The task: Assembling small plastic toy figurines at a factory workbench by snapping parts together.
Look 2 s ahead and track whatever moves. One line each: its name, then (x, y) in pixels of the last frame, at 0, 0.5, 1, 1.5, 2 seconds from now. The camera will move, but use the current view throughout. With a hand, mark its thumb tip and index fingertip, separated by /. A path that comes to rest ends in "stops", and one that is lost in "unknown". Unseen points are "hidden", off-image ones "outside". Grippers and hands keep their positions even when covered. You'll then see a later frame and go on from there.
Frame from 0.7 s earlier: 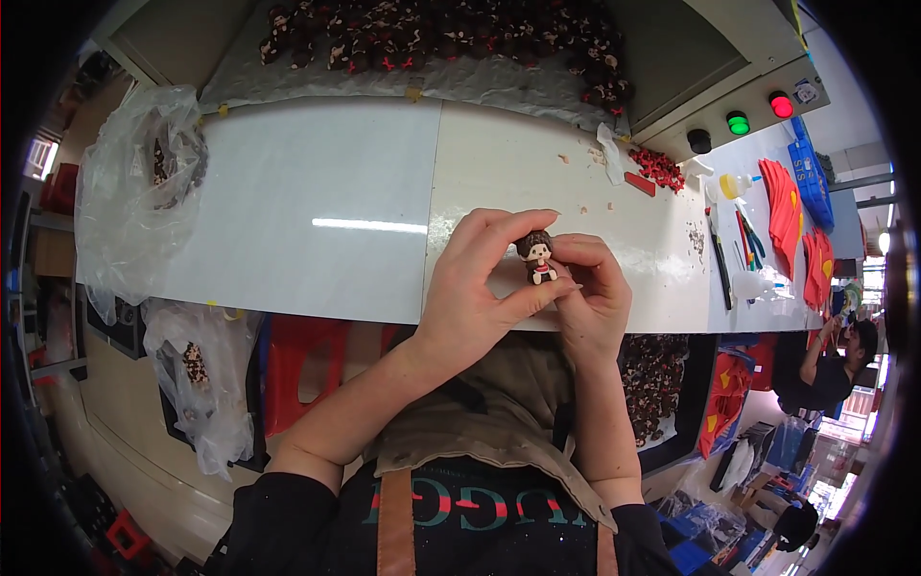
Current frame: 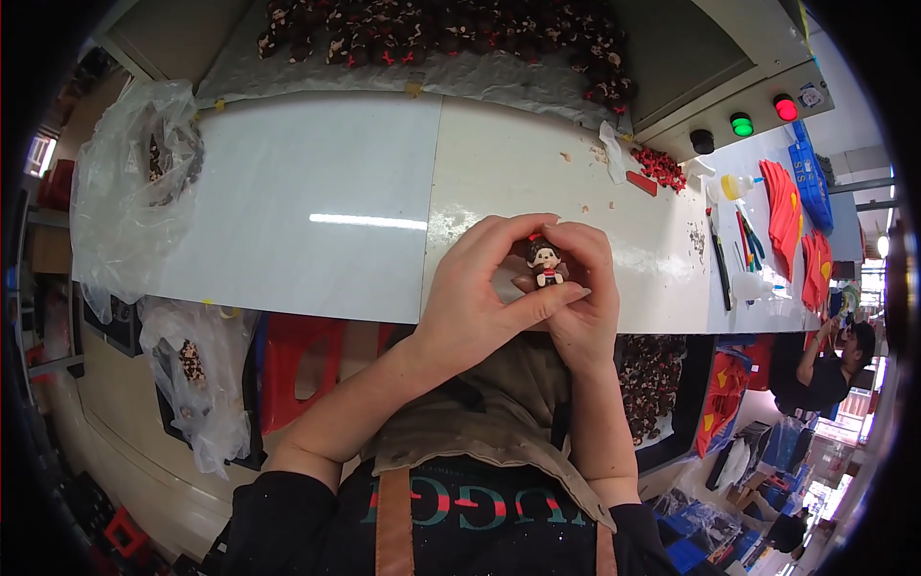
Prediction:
small brown monkey figurine: (545, 264) (537, 277) (553, 266) (560, 275) (571, 269)
left hand: (565, 295)/(548, 221) (549, 302)/(541, 239) (528, 241)/(570, 225) (539, 256)/(581, 229) (553, 239)/(592, 226)
right hand: (528, 282)/(545, 234) (507, 281)/(537, 247) (531, 273)/(554, 235) (545, 275)/(562, 244) (553, 268)/(575, 240)

